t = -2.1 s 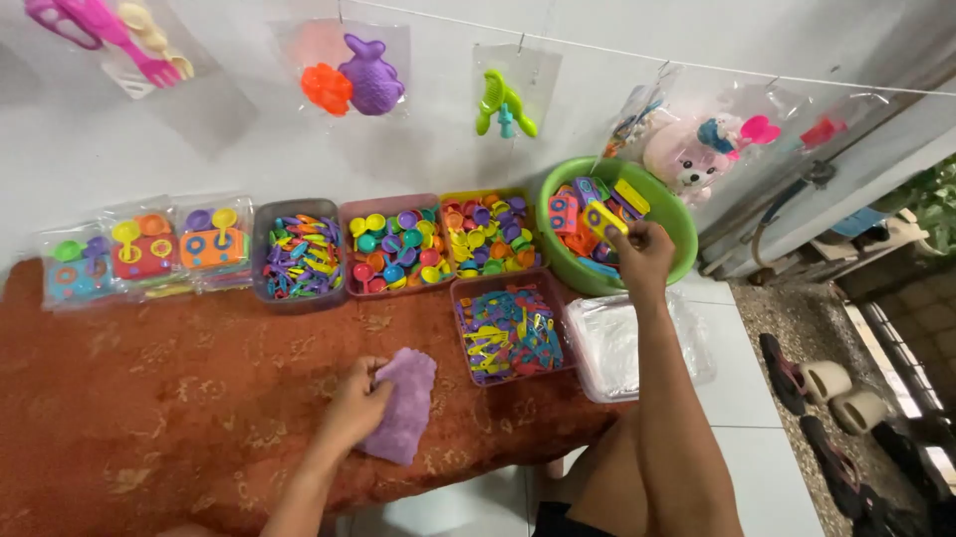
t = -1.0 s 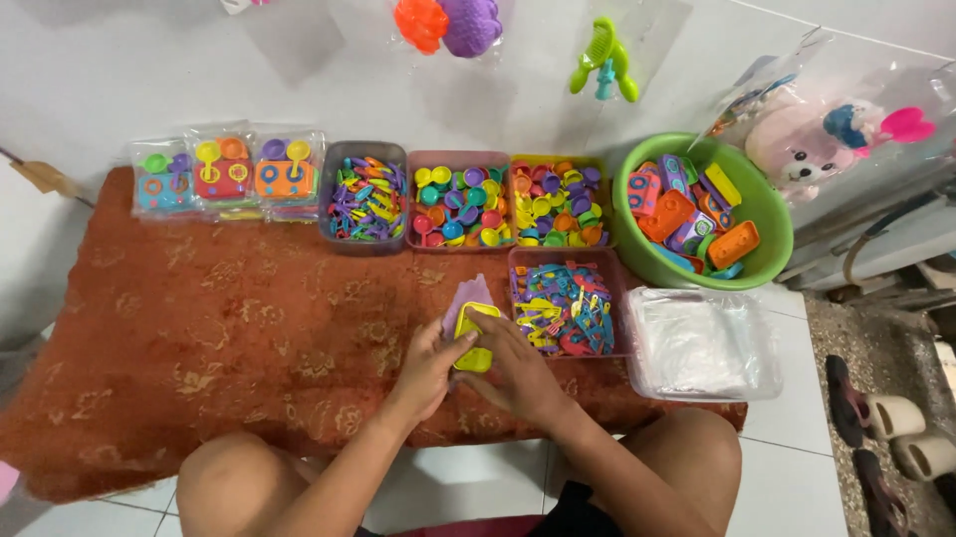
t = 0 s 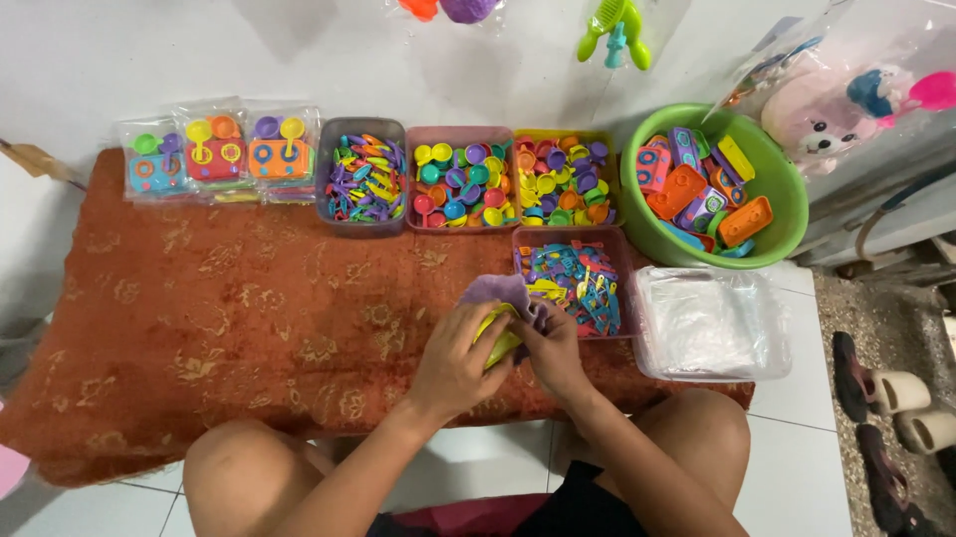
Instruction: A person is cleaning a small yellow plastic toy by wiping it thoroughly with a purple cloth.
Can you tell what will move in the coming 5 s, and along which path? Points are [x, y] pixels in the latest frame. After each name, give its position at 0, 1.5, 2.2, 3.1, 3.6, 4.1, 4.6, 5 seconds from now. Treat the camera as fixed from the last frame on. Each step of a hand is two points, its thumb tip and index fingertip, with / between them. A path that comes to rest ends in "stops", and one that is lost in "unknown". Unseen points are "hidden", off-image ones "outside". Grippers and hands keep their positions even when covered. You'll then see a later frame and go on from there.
yellow plastic toy stove: [496, 334] [464, 348] [452, 341] [434, 302] [447, 343] [427, 304] [465, 348] [480, 327]
purple cloth: [503, 298] [467, 313] [462, 313] [448, 328] [459, 310] [445, 324] [470, 311] [491, 308]
left hand: [515, 348]/[514, 312] [439, 301]/[466, 325] [421, 292]/[449, 308] [387, 294]/[433, 282] [397, 287]/[437, 285] [371, 289]/[425, 277] [454, 309]/[473, 320] [492, 332]/[486, 290]
right hand: [509, 317]/[515, 313] [482, 339]/[462, 302] [480, 350]/[457, 323] [455, 379]/[434, 345] [472, 355]/[449, 318] [450, 378]/[429, 342] [478, 343]/[458, 304] [504, 331]/[476, 336]

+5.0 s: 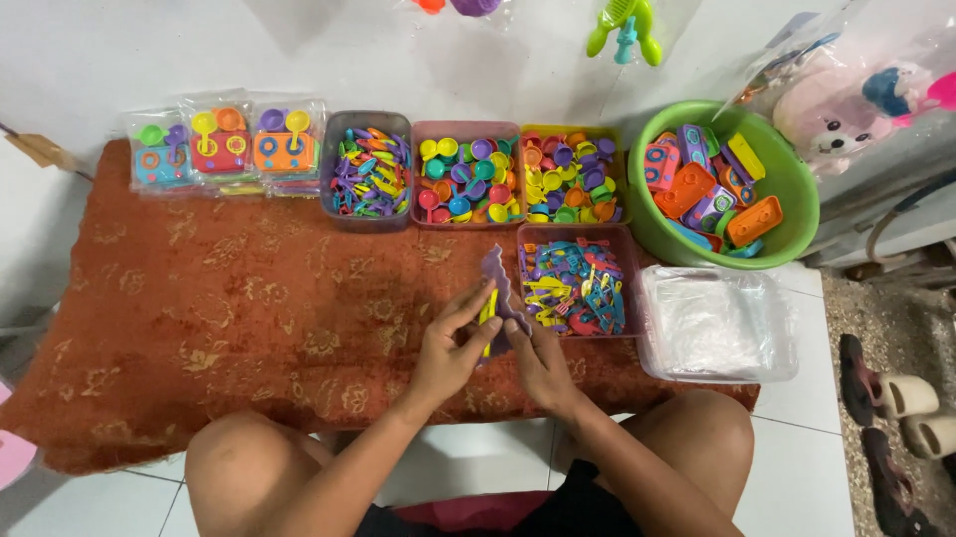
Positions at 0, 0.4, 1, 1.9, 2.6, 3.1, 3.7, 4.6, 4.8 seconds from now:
yellow plastic toy stove: [488, 318] [480, 312] [491, 311] [464, 321] [443, 289] [470, 360] [482, 415] [467, 423] [467, 432]
purple cloth: [500, 298] [504, 312] [503, 297] [478, 295] [462, 317] [491, 343] [500, 401] [489, 410] [486, 413]
left hand: [501, 323]/[495, 280] [493, 330]/[479, 273] [496, 329]/[485, 280] [449, 283]/[468, 305] [432, 286]/[440, 278] [453, 347]/[459, 311] [496, 441]/[472, 387] [492, 439]/[479, 409] [499, 450]/[459, 390]
right hand: [513, 322]/[485, 326] [522, 317]/[502, 285] [514, 318]/[503, 286] [498, 333]/[472, 305] [469, 365]/[454, 325] [500, 375]/[486, 332] [509, 436]/[485, 425] [505, 434]/[478, 434] [507, 437]/[483, 413]

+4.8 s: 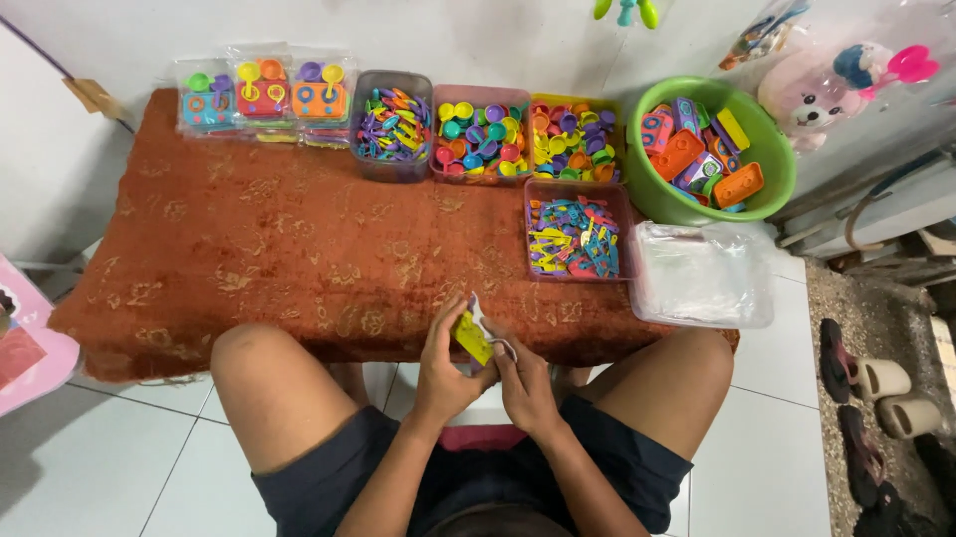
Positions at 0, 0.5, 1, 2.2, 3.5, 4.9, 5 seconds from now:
yellow plastic toy stove: [472, 337] [458, 338] [450, 341] [436, 329] [472, 320] [475, 344] [473, 341]
purple cloth: [488, 327] [479, 338] [471, 316] [461, 332] [482, 339] [488, 331] [489, 331]
left hand: [499, 355]/[467, 301] [452, 343]/[460, 311] [432, 341]/[451, 328] [425, 326]/[439, 304] [473, 335]/[464, 302] [481, 368]/[481, 321] [477, 367]/[478, 324]
right hand: [506, 347]/[486, 327] [487, 343]/[466, 346] [477, 354]/[462, 317] [456, 373]/[444, 333] [484, 364]/[473, 328] [493, 345]/[479, 312] [495, 344]/[486, 307]

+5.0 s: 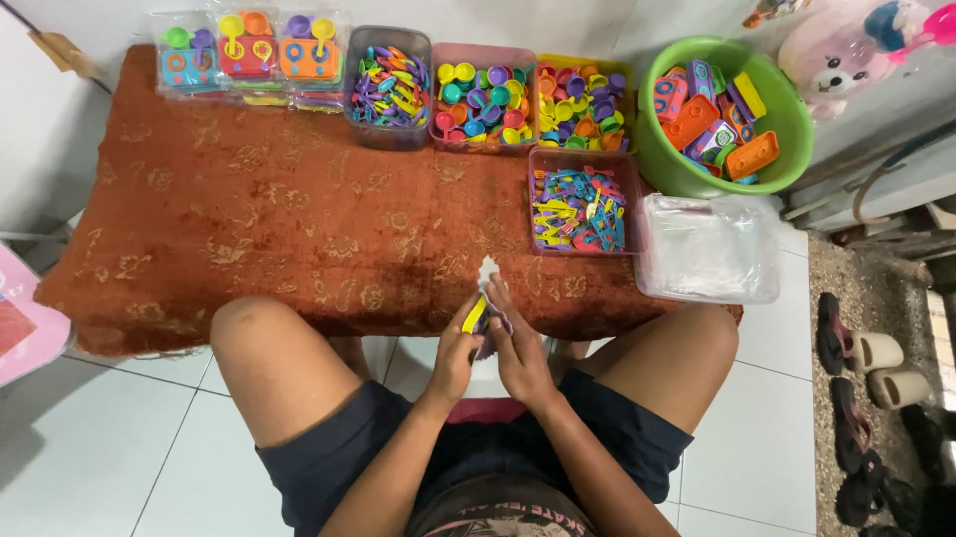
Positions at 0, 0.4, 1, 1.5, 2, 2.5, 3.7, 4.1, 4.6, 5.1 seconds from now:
yellow plastic toy stove: [474, 315] [460, 312] [460, 316] [447, 315] [447, 297] [448, 311] [450, 321] [448, 329] [462, 315] [468, 314]
purple cloth: [490, 306] [490, 300] [482, 289] [471, 300] [461, 315] [476, 297] [475, 305] [467, 309] [497, 306] [497, 302]
left hand: [477, 342]/[478, 297] [458, 326]/[464, 277] [455, 320]/[464, 286] [425, 297]/[442, 272] [411, 300]/[432, 274] [418, 296]/[446, 280] [419, 305]/[450, 289] [431, 290]/[446, 283] [445, 308]/[457, 278] [454, 301]/[465, 288]
right hand: [496, 318]/[487, 281] [487, 324]/[484, 287] [481, 325]/[473, 286] [476, 336]/[457, 308] [453, 361]/[439, 325] [475, 336]/[466, 297] [476, 342]/[459, 309] [461, 346]/[444, 312] [490, 330]/[483, 293] [489, 323]/[485, 283]

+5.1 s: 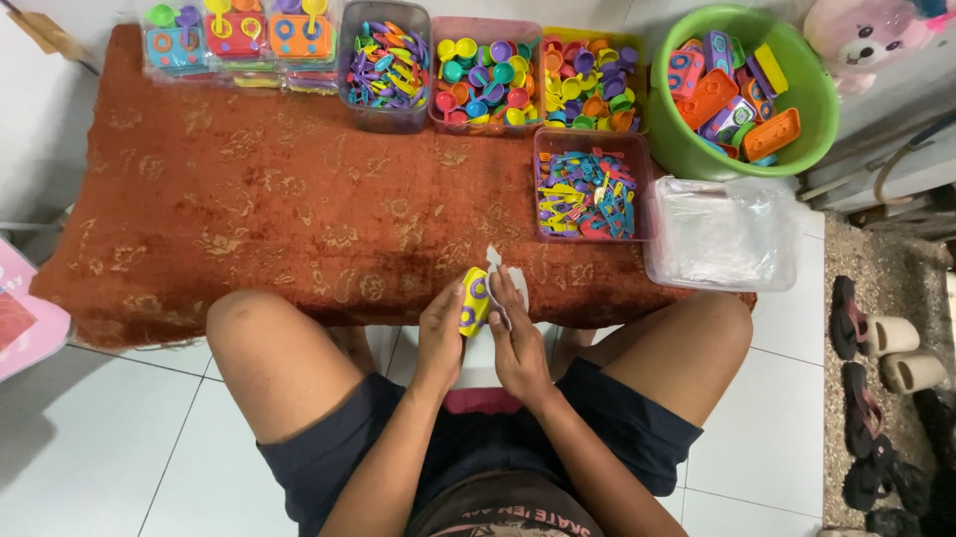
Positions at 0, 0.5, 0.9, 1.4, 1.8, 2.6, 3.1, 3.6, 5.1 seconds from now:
yellow plastic toy stove: [474, 301] [472, 296] [486, 291] [486, 306] [480, 305] [463, 293] [466, 290] [452, 286] [483, 314]
purple cloth: [503, 289] [502, 287] [496, 299] [509, 293] [503, 300] [487, 288] [486, 297] [472, 310] [495, 306]
left hand: [459, 287]/[470, 274] [454, 287]/[459, 269] [492, 304]/[487, 275] [504, 316]/[498, 277] [464, 301]/[469, 272] [452, 293]/[449, 267] [451, 292]/[447, 258] [439, 285]/[436, 253] [472, 297]/[482, 276]
right hand: [495, 311]/[491, 270] [492, 316]/[489, 274] [502, 313]/[494, 272] [514, 310]/[504, 278] [505, 312]/[497, 278] [479, 323]/[471, 289] [489, 320]/[474, 291] [470, 341]/[453, 313] [503, 301]/[479, 279]

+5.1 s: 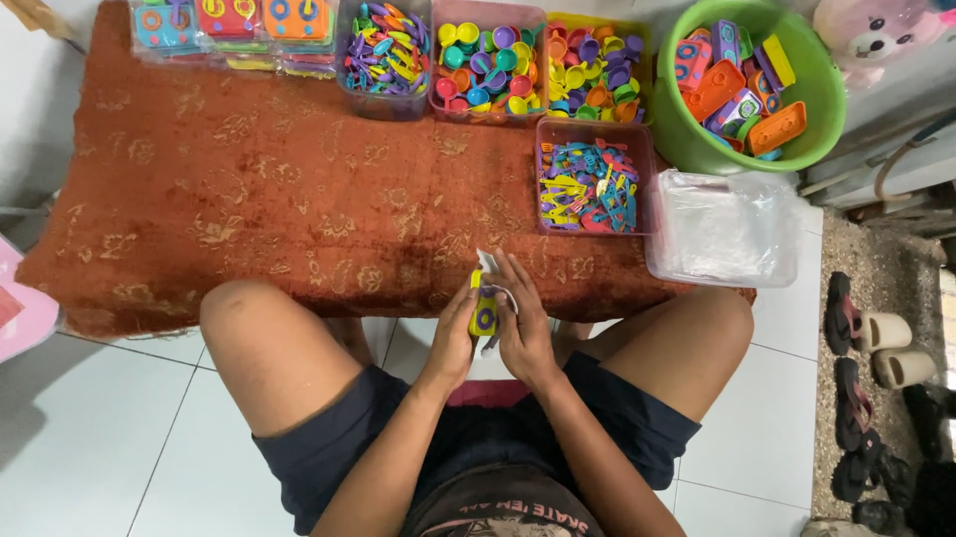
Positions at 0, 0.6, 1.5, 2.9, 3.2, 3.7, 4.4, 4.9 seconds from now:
yellow plastic toy stove: [482, 307] [462, 289] [479, 289] [480, 273] [486, 275] [484, 278] [481, 266] [484, 280]
purple cloth: [494, 300] [494, 322] [495, 282] [490, 286] [493, 285] [508, 298] [486, 298] [493, 317]
left hand: [471, 291]/[481, 269] [461, 282]/[454, 246] [474, 290]/[479, 275] [461, 297]/[475, 284] [469, 295]/[488, 285] [469, 283]/[485, 267] [459, 288]/[473, 293] [471, 290]/[488, 283]
right hand: [504, 294]/[479, 272] [514, 315]/[483, 306] [495, 306]/[497, 263] [490, 312]/[477, 284] [501, 311]/[486, 284] [545, 288]/[518, 283] [468, 327]/[469, 304] [498, 316]/[491, 312]

